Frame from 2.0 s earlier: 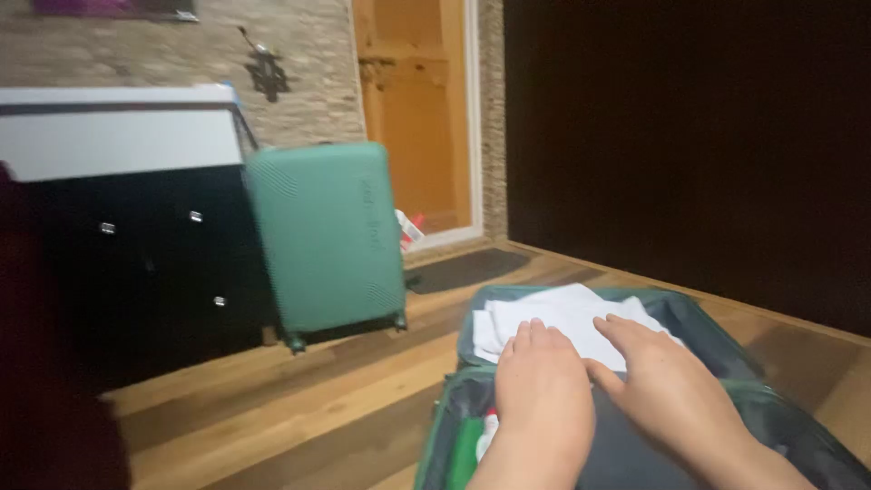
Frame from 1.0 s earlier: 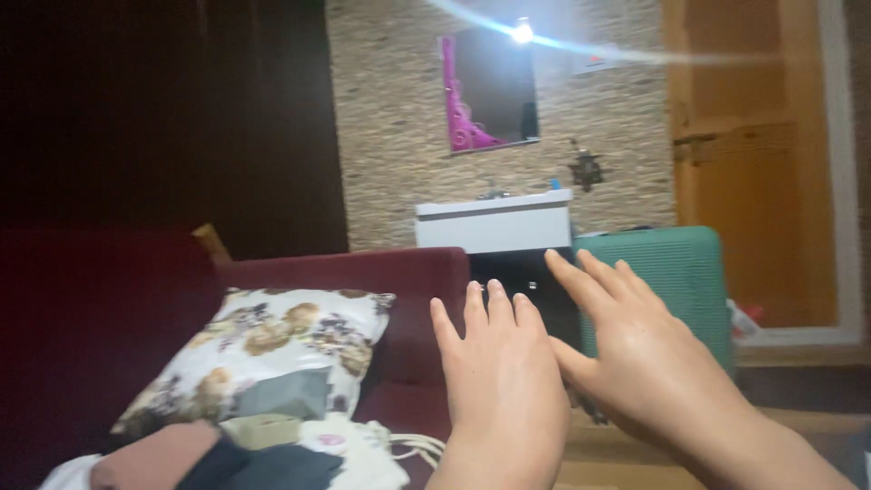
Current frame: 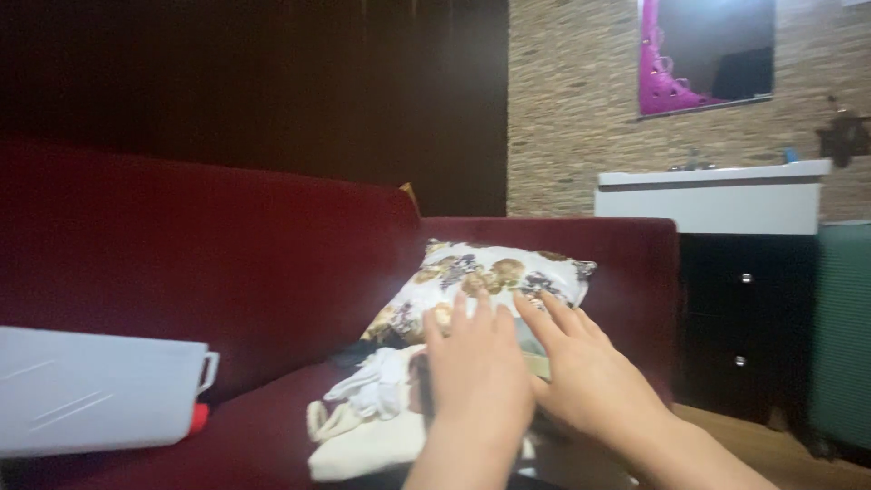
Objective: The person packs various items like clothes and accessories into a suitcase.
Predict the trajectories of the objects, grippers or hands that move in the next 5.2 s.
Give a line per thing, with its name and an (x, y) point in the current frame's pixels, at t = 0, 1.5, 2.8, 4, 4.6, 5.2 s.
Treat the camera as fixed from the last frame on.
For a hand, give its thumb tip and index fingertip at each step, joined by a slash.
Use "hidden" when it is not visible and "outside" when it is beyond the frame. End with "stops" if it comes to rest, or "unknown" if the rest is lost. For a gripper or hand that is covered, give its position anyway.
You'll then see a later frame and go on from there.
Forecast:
folded pink and dark cloth bundle: (425, 384) (483, 364) (516, 367) (519, 357) (523, 351) (520, 349)
left hand: (516, 361)/(498, 301) (445, 362)/(431, 348) (473, 386)/(473, 380) (474, 353)/(472, 357) (487, 347)/(488, 344) (482, 355)/(484, 346)
right hand: (524, 373)/(521, 293) (468, 391)/(473, 340) (489, 402)/(488, 344) (515, 379)/(499, 323) (519, 369)/(510, 321) (541, 363)/(514, 332)

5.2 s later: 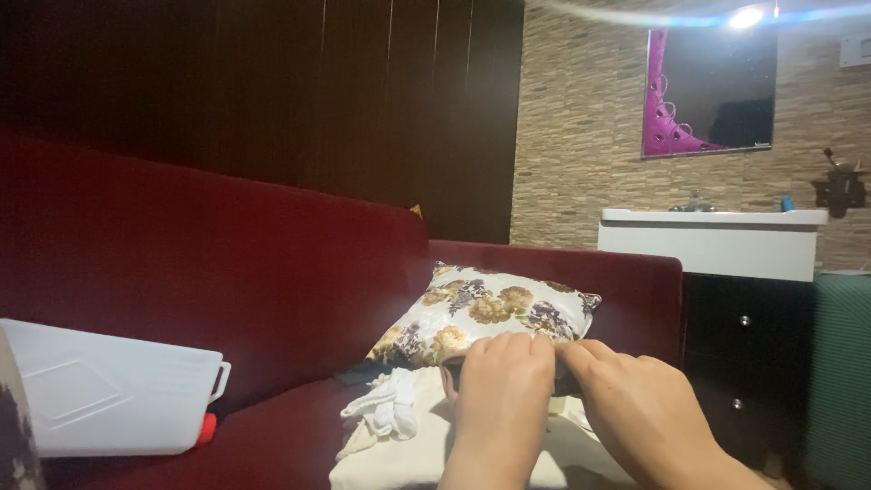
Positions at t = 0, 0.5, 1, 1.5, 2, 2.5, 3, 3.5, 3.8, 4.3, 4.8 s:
folded pink and dark cloth bundle: (538, 374) (537, 362) (529, 365) (508, 369) (511, 370) (519, 367) (546, 379) (663, 383) (818, 390) outside hidden
left hand: (537, 372)/(539, 365) (538, 349)/(529, 320) (584, 424)/(572, 338) (557, 382)/(556, 352) (583, 388)/(584, 377) (589, 367)/(580, 307) (596, 378)/(578, 329) (704, 375)/(684, 324) outside/(853, 327) outside unknown
right hand: (593, 384)/(564, 353) (558, 370)/(541, 348) (590, 332)/(560, 337) (576, 392)/(572, 326) (608, 402)/(589, 341) (625, 405)/(591, 342) (645, 412)/(606, 344) (752, 411)/(710, 333) outside outside unknown

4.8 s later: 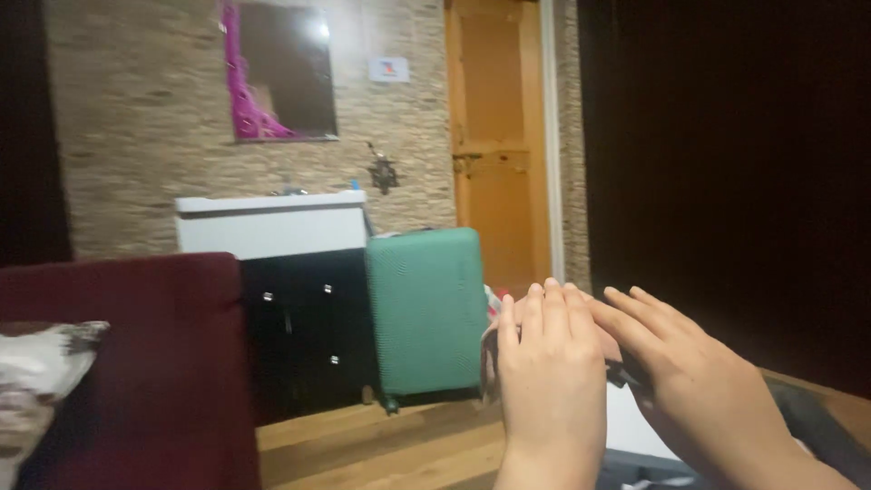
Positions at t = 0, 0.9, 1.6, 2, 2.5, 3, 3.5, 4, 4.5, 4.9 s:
folded pink and dark cloth bundle: (558, 338) (646, 441) outside outside stops
left hand: (585, 336)/(564, 284) (643, 441)/(642, 405) outside outside/(623, 468) (596, 395)/(563, 333) (376, 295)/(343, 222) outside outside outside outside
right hand: (623, 363)/(594, 295) outside/(668, 421) outside outside/(653, 487) (622, 410)/(605, 344) (385, 286)/(393, 221) outside outside outside outside

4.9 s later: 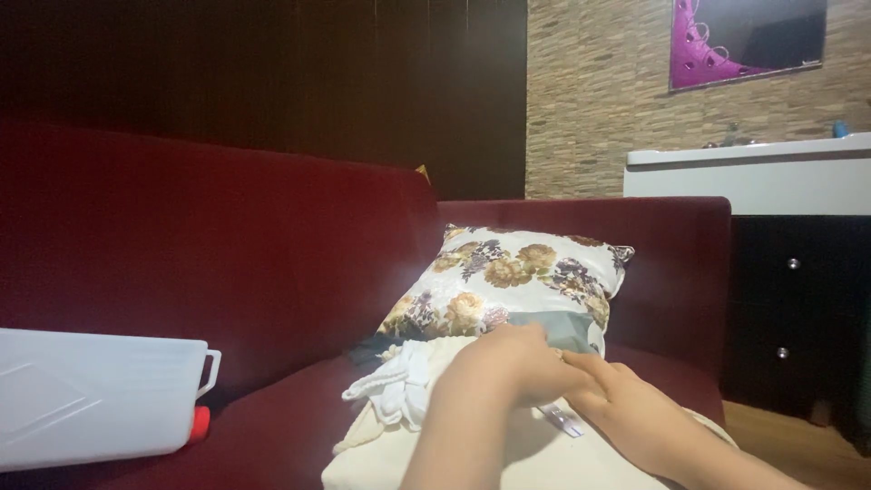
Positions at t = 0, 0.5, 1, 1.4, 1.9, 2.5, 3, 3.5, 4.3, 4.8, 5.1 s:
small clear box with yellow-green label: hidden (567, 375) (584, 364) (653, 265) outside hidden hidden hidden hidden hidden hidden
small white tube with red cap: (562, 421) (572, 417) (584, 397) (624, 272) outside hidden hidden hidden hidden hidden hidden
left hand: (568, 390)/(524, 343) (548, 429)/(534, 392) (565, 412)/(545, 385) (582, 286)/(582, 275) outside unknown
right hand: (568, 386)/(564, 359) (568, 388)/(572, 363) (595, 386)/(596, 360) (665, 293)/(673, 253) outside unknown

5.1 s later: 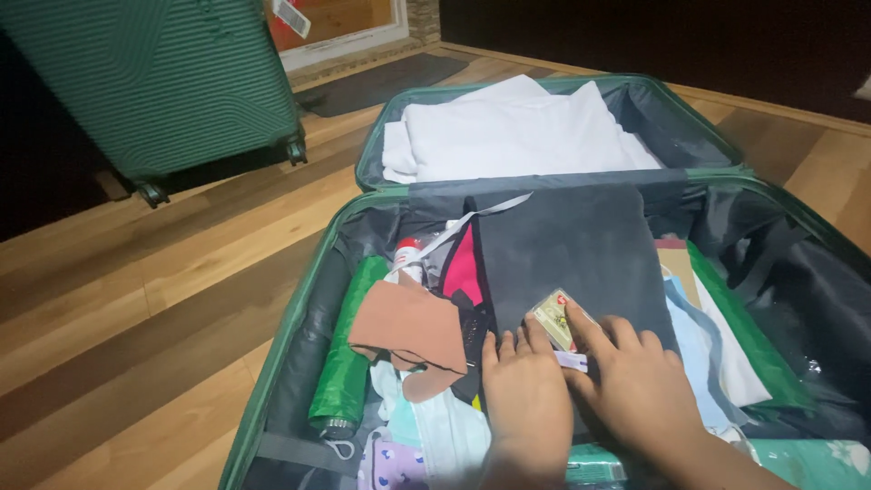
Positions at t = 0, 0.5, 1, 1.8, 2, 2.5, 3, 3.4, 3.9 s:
small clear box with yellow-green label: (559, 321) (557, 322) (580, 331) (580, 331) (580, 331) (580, 331) hidden hidden hidden
small white tube with red cap: (570, 361) (568, 365) (574, 384) (580, 410) (580, 410) hidden hidden hidden hidden
left hand: (553, 362)/(525, 318) (555, 367)/(522, 322) (580, 400)/(522, 320) (551, 292)/(509, 243) (532, 246)/(485, 165) (411, 143)/outside unknown
right hand: (566, 375)/(571, 302) (568, 377)/(568, 301) (588, 419)/(582, 290) (618, 271)/(659, 173) (610, 251)/(646, 111) (524, 85)/outside unknown

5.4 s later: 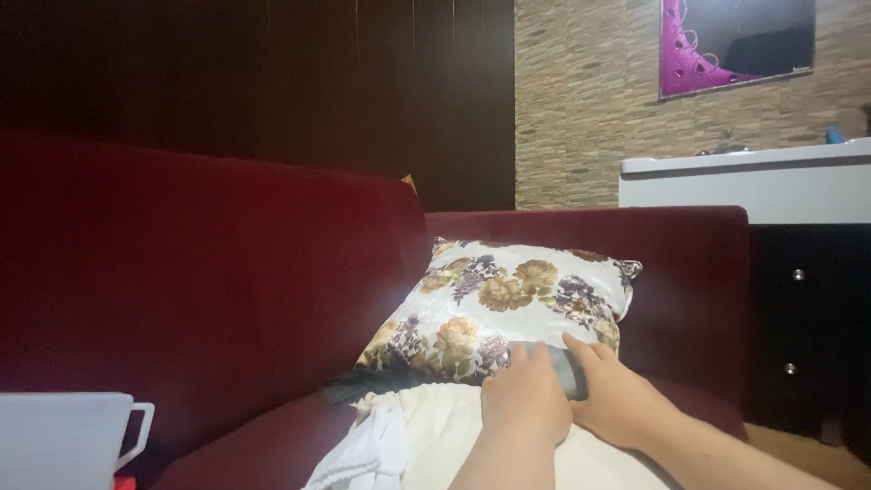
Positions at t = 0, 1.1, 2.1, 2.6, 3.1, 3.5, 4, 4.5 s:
grey pouch: (558, 367) (592, 373) outside hidden hidden hidden hidden hidden
left hand: (550, 400)/(537, 356) (575, 401)/(561, 326) outside unknown
right hand: (557, 407)/(570, 334) (610, 419)/(599, 344) outside unknown

